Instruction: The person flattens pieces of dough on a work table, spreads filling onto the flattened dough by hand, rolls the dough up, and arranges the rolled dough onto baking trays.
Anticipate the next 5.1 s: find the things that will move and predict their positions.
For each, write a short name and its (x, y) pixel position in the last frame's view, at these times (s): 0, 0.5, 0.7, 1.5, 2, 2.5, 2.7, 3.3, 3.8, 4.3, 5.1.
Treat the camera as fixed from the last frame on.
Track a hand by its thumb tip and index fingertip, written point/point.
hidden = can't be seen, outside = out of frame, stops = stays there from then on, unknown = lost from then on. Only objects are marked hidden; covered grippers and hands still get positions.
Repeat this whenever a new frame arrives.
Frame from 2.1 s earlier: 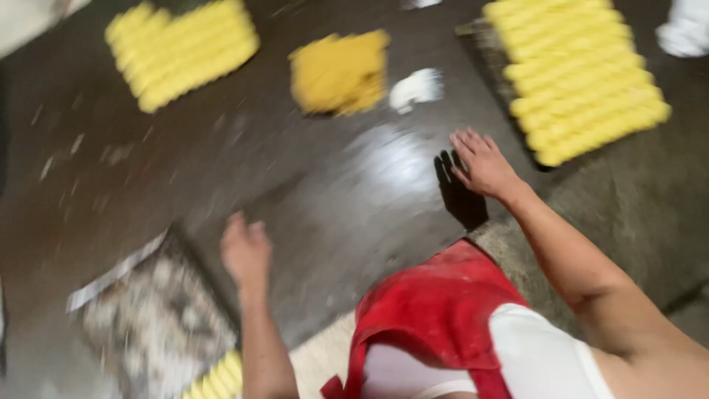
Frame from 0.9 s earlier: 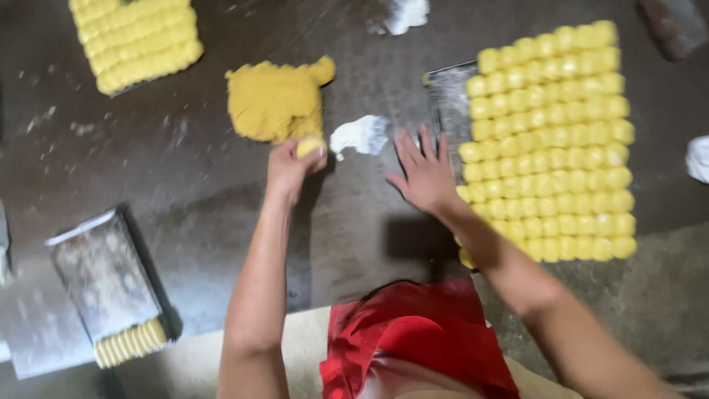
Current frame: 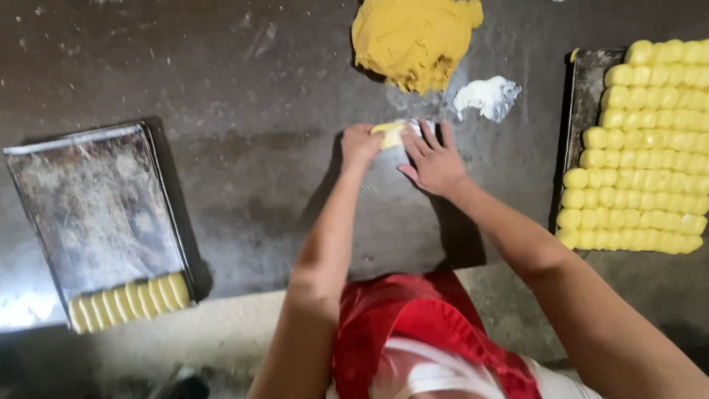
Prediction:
yellow dough piece: (389, 134) (369, 142) (368, 140) (348, 139) stops
yellow dough piece: (618, 75) (618, 75) (618, 75) (618, 75) (583, 79) (409, 147) (376, 166) (367, 159) (354, 167) (352, 161) (355, 168)
yellow dough piece: hidden hidden hidden hidden hidden (596, 100) (596, 100) (596, 100) (596, 100) (596, 100) (564, 96)
left hand: (381, 141)/(376, 138) (355, 142)/(352, 136) (343, 143)/(341, 137) (416, 111)/(411, 83) (575, 83)/(575, 67) (403, 146)/(398, 138) (369, 167)/(365, 158) (367, 158)/(359, 153) (340, 167)/(335, 160) (312, 157)/(300, 150) (569, 103)/(566, 86)
right hand: (401, 168)/(407, 134) (347, 192)/(358, 144) (355, 184)/(376, 134) (579, 152)/(621, 132) (635, 171)/(615, 175) (483, 130)/(500, 91) (482, 137)/(498, 102) (364, 200)/(384, 158) (361, 203)/(374, 156) (385, 193)/(398, 147) (568, 194)/(604, 178)

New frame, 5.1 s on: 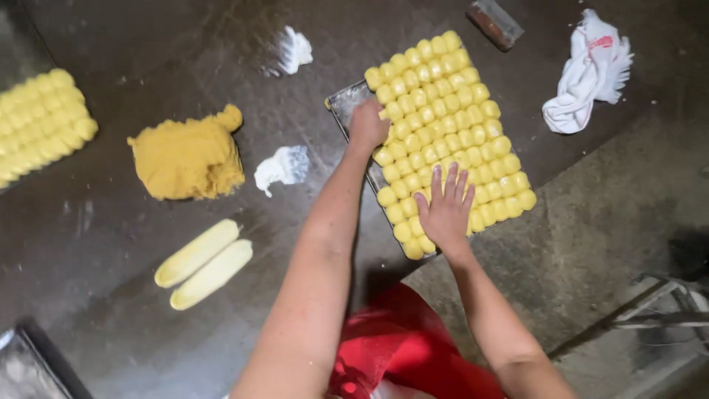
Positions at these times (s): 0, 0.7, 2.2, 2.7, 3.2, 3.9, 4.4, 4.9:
yellow dough piece: (383, 115) (260, 266) (232, 277) (228, 271) stops
yellow dough piece: hidden (379, 142) (379, 142) (379, 142) (397, 123) (267, 275) (255, 283) (244, 300)
left hand: (390, 119)/(380, 107) (257, 267)/(254, 259) (214, 292)/(203, 291) (275, 225)/(261, 208) (400, 122)/(397, 111) (269, 273)/(265, 264) (278, 271)/(271, 266) (256, 287)/(248, 278)
right hand: (417, 197)/(439, 169) (316, 185)/(311, 153) (238, 326)/(229, 280) (360, 228)/(367, 194) (409, 210)/(426, 179) (316, 192)/(311, 160) (286, 296)/(276, 262) (277, 328)/(272, 279)

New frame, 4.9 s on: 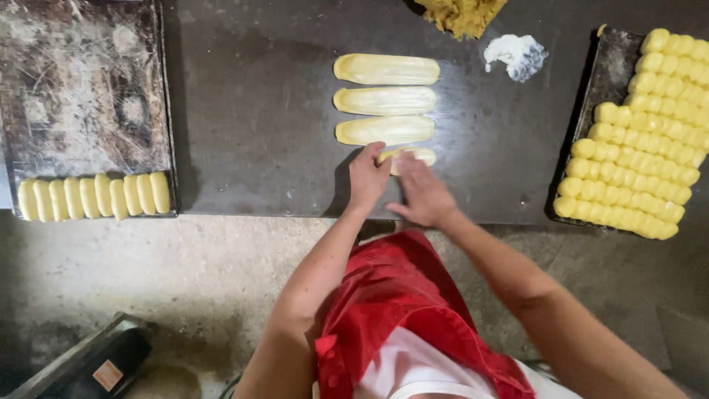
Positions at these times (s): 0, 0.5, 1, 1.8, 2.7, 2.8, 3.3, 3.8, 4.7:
yellow dough piece: (407, 160) (387, 151) (392, 147) stops
yellow dough piece: hidden hidden hidden (471, 137) (423, 166) (416, 166) (415, 167) (391, 173) (392, 178)
left hand: (390, 154)/(383, 140) (339, 150)/(321, 137) (519, 121)/(531, 80) (497, 133)/(489, 125) (417, 163)/(409, 154) (410, 168)/(407, 160) (387, 168)/(382, 160) (346, 174)/(327, 160) (343, 182)/(329, 172)
right hand: (387, 206)/(403, 158) (380, 200)/(388, 150) (569, 183)/(604, 162) (548, 88)/(573, 52) (396, 224)/(422, 178) (410, 219)/(421, 167) (396, 211)/(417, 162) (434, 219)/(446, 168) (467, 25)/(462, 20)

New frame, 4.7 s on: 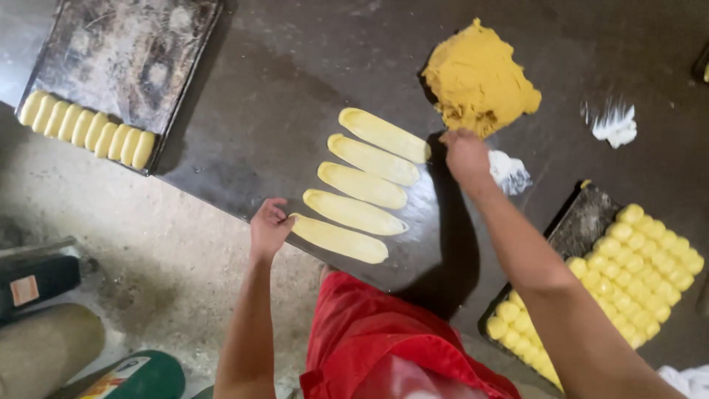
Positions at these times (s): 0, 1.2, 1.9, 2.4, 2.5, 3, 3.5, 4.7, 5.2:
left hand: (295, 217)/(286, 203) (300, 210)/(291, 196) (291, 211)/(283, 199) (295, 209)/(288, 196) (295, 206)/(287, 193) (294, 209)/(287, 197) (283, 210)/(276, 198) (294, 202)/(287, 189) (284, 200)/(277, 189)
right hand: (447, 137)/(445, 132) (479, 143)/(481, 121) (365, 186)/(362, 154) (352, 178)/(350, 150) (364, 180)/(365, 154) (439, 139)/(433, 130) (344, 207)/(340, 176) (424, 133)/(426, 133) (334, 229)/(329, 199)

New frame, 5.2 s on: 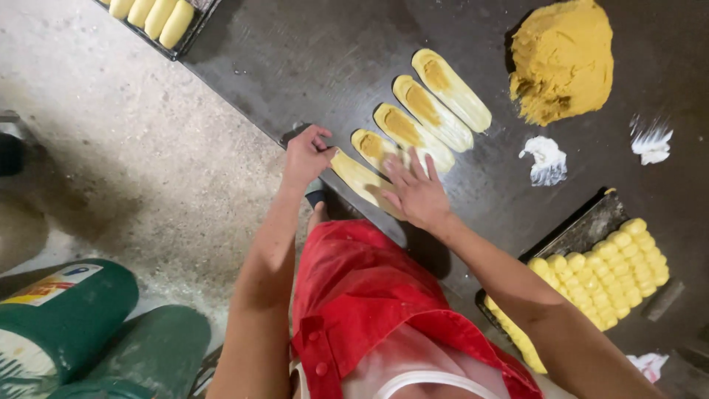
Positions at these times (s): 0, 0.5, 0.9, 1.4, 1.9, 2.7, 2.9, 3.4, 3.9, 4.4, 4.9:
yellow dough piece: (364, 182) (364, 182) (364, 182) (364, 182) (364, 182) (400, 195) (416, 198) (369, 158) (312, 109) outside hidden
left hand: (335, 150)/(330, 136) (340, 149)/(335, 134) (338, 152)/(332, 138) (342, 162)/(338, 143) (331, 157)/(332, 146) (387, 182)/(372, 156) (440, 218)/(433, 193) (453, 229)/(450, 200) (312, 111)/(311, 94) outside (287, 9)/outside
right hand: (385, 195)/(387, 163) (367, 188)/(367, 157) (502, 155)/(527, 129) (446, 165)/(451, 152) (363, 220)/(364, 185) (521, 269)/(546, 247) (556, 273)/(583, 256) (542, 274)/(569, 257) (463, 193)/(491, 164) (469, 186)/(494, 156) (368, 149)/(374, 106)

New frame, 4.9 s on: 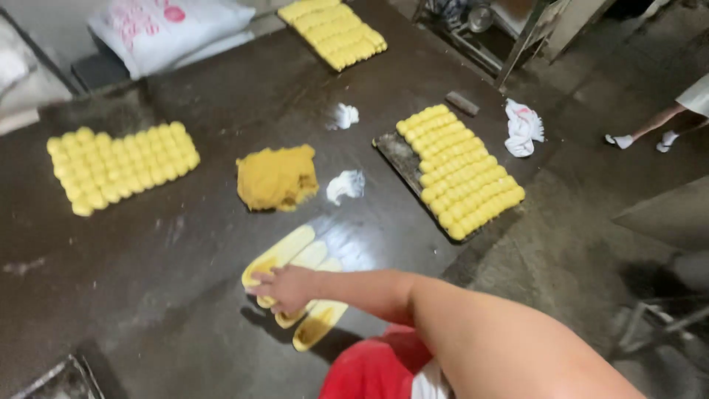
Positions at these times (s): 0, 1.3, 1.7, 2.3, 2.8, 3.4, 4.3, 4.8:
yellow dough piece: (308, 295) (308, 295) (308, 295) (308, 295) (308, 295) (308, 295) (332, 254) (323, 257)
yellow dough piece: (319, 323) hidden hidden (271, 287) (119, 345) (82, 358) stops
left hand: (151, 308)/(130, 305) (331, 265)/(309, 254) (367, 265)/(343, 255) (278, 278)/(268, 274) (122, 342)/(113, 339) (206, 299)/(192, 291) (326, 254)/(296, 250) (324, 254)/(311, 247)
right hand: (278, 311)/(252, 288) (476, 243)/(475, 213) (507, 254)/(498, 237) (409, 254)/(407, 219) (384, 274)/(383, 239) (400, 279)/(396, 247) (474, 256)/(468, 225) (436, 253)/(430, 221)

